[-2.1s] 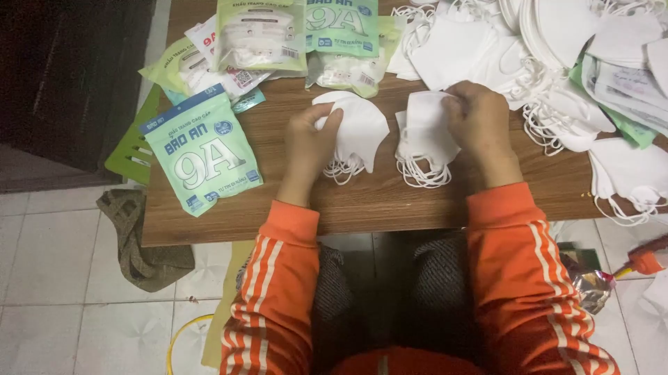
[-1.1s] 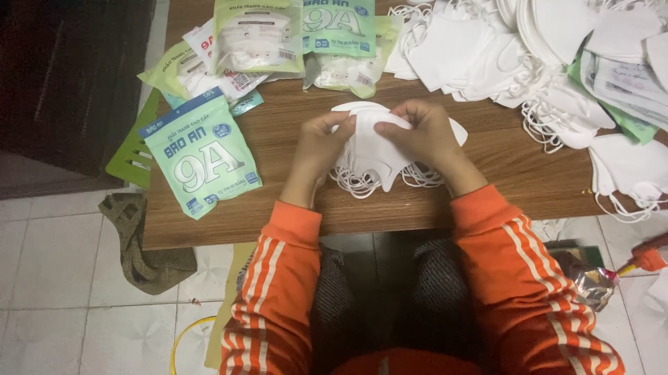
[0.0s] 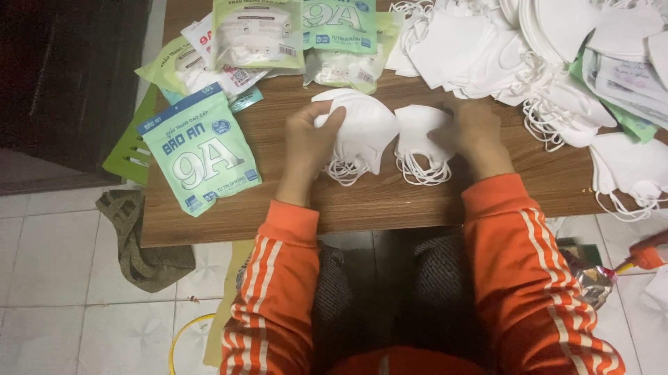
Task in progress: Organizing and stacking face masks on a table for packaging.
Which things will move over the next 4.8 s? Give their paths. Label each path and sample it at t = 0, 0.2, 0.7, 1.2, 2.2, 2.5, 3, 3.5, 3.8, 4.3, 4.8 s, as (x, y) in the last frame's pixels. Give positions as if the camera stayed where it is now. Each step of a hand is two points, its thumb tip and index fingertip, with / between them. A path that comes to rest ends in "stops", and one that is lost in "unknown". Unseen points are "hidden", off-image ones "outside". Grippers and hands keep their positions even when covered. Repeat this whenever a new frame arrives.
stack of white masks: (360, 133) (360, 134) (352, 131) (349, 131) (363, 144) (368, 148) (357, 132) (355, 133) (350, 134) (356, 136) (357, 136)
white face mask: (423, 128) (423, 128) (428, 125) (407, 117) (376, 148) (374, 148) hidden hidden hidden hidden hidden
white face mask: hidden hidden hidden hidden hidden hidden (424, 128) (427, 127) (406, 116) (414, 130) (413, 131)
left hand: (343, 112)/(340, 105) (342, 113)/(339, 107) (337, 111)/(334, 106) (337, 111)/(334, 104) (359, 124)/(362, 121) (373, 129)/(368, 122) (337, 109)/(334, 103) (341, 115)/(338, 108) stops
right hand: (438, 135)/(437, 111) (438, 134)/(443, 115) (439, 126)/(448, 104) (432, 119)/(422, 95) (385, 130)/(384, 123) (381, 131)/(384, 123) (434, 137)/(438, 114) (446, 116)/(452, 94) (447, 123)/(422, 100) (436, 122)/(422, 108) (421, 145)/(425, 109)

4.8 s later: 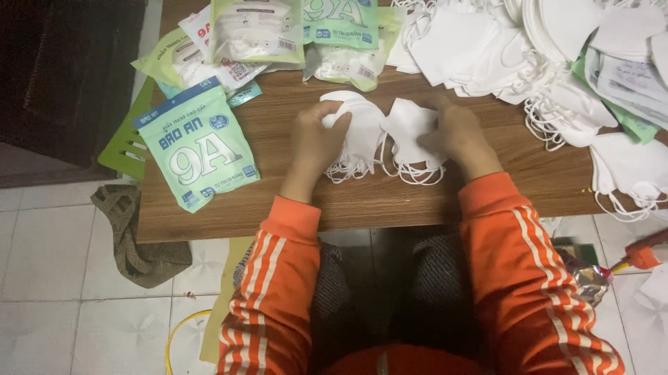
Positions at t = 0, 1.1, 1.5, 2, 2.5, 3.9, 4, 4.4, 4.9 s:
stack of white masks: (357, 133) (359, 144) (370, 149) (371, 149) (375, 150) (355, 174) stops
small stack of white masks: (423, 149) (423, 149) (423, 149) (426, 138) (458, 123) (437, 141) stops
stack of folded white masks: hidden hidden hidden hidden hidden (366, 102) (364, 102) (381, 137) (389, 140)
white face mask: (412, 129) (405, 142) (391, 148) hidden hidden hidden hidden hidden hidden
white face mask: hidden hidden hidden hidden hidden (443, 94) (443, 100) (400, 145) (399, 145)
left hand: (343, 113)/(342, 104) (361, 122)/(371, 112) (367, 116)/(369, 116) (357, 124)/(357, 121) (358, 125)/(361, 122) (341, 96)/(350, 90) (343, 99)/(351, 91) (369, 121)/(379, 114) (379, 131)/(385, 118)
right hand: (421, 143)/(425, 107) (412, 118)/(407, 118) (397, 131)/(392, 129) (431, 141)/(441, 122) (482, 127)/(489, 108) (470, 81)/(473, 75) (469, 82)/(472, 73) (410, 125)/(407, 121) (404, 128)/(402, 122)

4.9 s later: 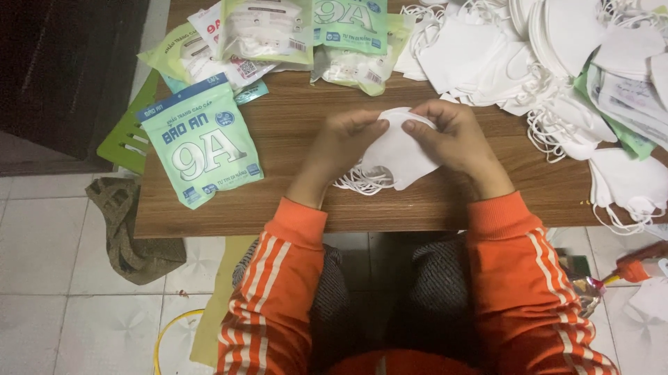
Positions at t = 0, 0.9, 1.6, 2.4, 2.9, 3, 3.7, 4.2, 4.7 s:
stack of folded white masks: (391, 141) (361, 99) (361, 97) (387, 135) (391, 135) (391, 136) (367, 105) (366, 104) (358, 102)
white face mask: hidden (443, 126) (434, 113) (391, 138) (392, 139) (392, 139) hidden hidden hidden
white face mask: hidden hidden hidden hidden hidden hidden (442, 131) (446, 121) (473, 81)
left hand: (382, 131)/(389, 118) (326, 88)/(329, 78) (338, 97)/(339, 80) (370, 113)/(378, 105) (383, 125)/(386, 108) (381, 125)/(385, 110) (338, 95)/(344, 81) (338, 97)/(343, 83) (337, 99)/(334, 82)
right hand: (406, 129)/(404, 124) (456, 127)/(473, 108) (459, 97)/(457, 88) (407, 114)/(408, 114) (406, 115)/(410, 115) (406, 115)/(409, 114) (454, 134)/(472, 116) (465, 103)/(461, 99) (466, 91)/(465, 83)

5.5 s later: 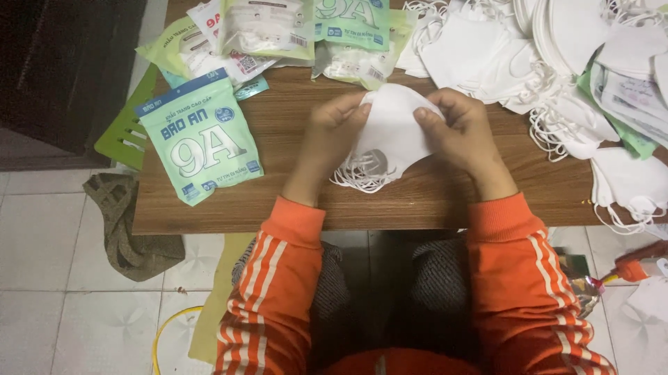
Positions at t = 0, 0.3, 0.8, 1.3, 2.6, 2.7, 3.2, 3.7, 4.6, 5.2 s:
stack of white masks: (371, 175) (371, 175) (371, 175) (371, 151) (438, 137) stops
stack of folded white masks: (388, 123) (388, 127) (387, 130) (326, 81) (360, 108) (360, 108) (360, 112) (381, 131) (371, 116) (371, 118)
white face mask: hidden hidden hidden hidden (446, 124) (446, 124) (418, 128) (388, 133) hidden hidden
left hand: (365, 106)/(373, 93) (363, 104)/(373, 96) (375, 107)/(381, 97) (298, 80)/(300, 69) (333, 92)/(337, 83) (332, 93)/(338, 85) (343, 98)/(347, 89) (365, 109)/(377, 101) (351, 104)/(356, 95) (349, 103)/(356, 94)
right hand: (418, 112)/(416, 112) (413, 117)/(415, 114) (404, 118)/(406, 121) (387, 134)/(380, 125) (468, 123)/(471, 107) (469, 123)/(467, 109) (442, 104)/(445, 93) (406, 114)/(410, 110) (443, 109)/(447, 98) (443, 128)/(451, 107)

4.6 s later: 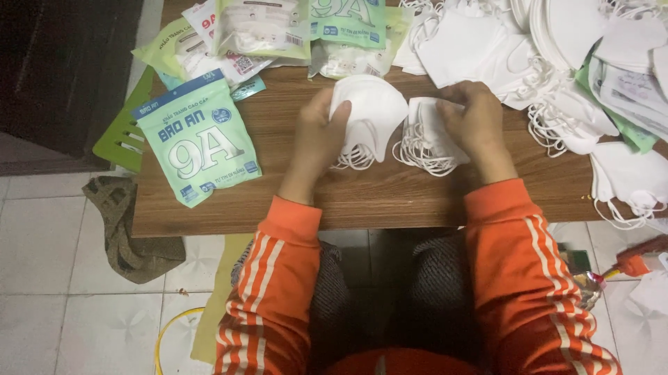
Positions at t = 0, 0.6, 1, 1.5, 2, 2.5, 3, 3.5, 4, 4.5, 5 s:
stack of folded white masks: (369, 115) (369, 117) (369, 118) (369, 119) (366, 119) (372, 128) (378, 136) (379, 128) (374, 130) (364, 127) (372, 135)
white face mask: (434, 123) (434, 123) (434, 123) (434, 123) (443, 124) (391, 144) (385, 142) hidden hidden hidden hidden
white face mask: hidden hidden hidden hidden hidden hidden hidden hidden (438, 122) (434, 113) (387, 141)
left hand: (349, 103)/(354, 94) (347, 102)/(354, 93) (348, 104)/(355, 93) (347, 104)/(354, 94) (346, 106)/(353, 95) (362, 116)/(367, 105) (361, 114)/(375, 106) (367, 121)/(359, 85) (358, 119)/(373, 101) (368, 105)/(366, 101) (372, 111)/(374, 115)
right hand: (442, 107)/(446, 96) (443, 126)/(451, 105) (442, 127)/(447, 105) (445, 121)/(453, 106) (462, 101)/(458, 93) (404, 118)/(404, 108) (394, 112)/(399, 108) (416, 101)/(419, 94) (452, 127)/(467, 104) (461, 93)/(464, 87) (404, 115)/(407, 110)

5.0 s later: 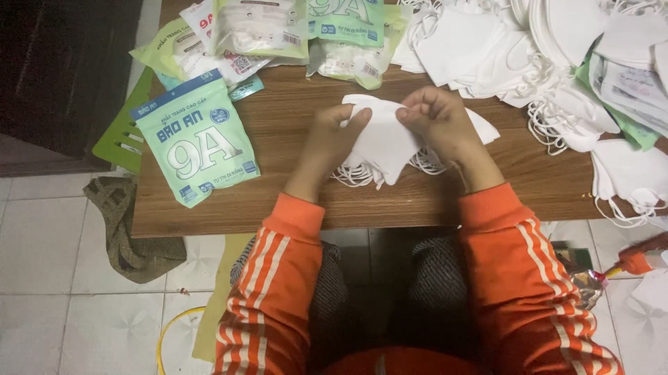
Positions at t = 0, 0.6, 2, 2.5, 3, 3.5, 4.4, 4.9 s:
stack of folded white masks: (369, 133) (370, 127) (376, 142) (380, 140) (369, 129) (370, 129) (370, 146) (373, 148)
white face mask: hidden (435, 122) (393, 141) (387, 140) hidden hidden hidden hidden
white face mask: hidden hidden hidden hidden (433, 124) (432, 124) (394, 148) (389, 148)
left hand: (369, 110)/(371, 114) (351, 103)/(360, 106) (361, 105)/(373, 119) (372, 115)/(374, 119) (353, 105)/(361, 107) (354, 107)/(361, 108) (366, 121)/(373, 120) (370, 103)/(373, 122)
right hand: (401, 113)/(404, 109) (449, 129)/(452, 103) (404, 115)/(408, 106) (405, 107)/(409, 98) (447, 130)/(456, 108) (447, 130)/(453, 112) (400, 137)/(402, 128) (390, 132)/(394, 126)

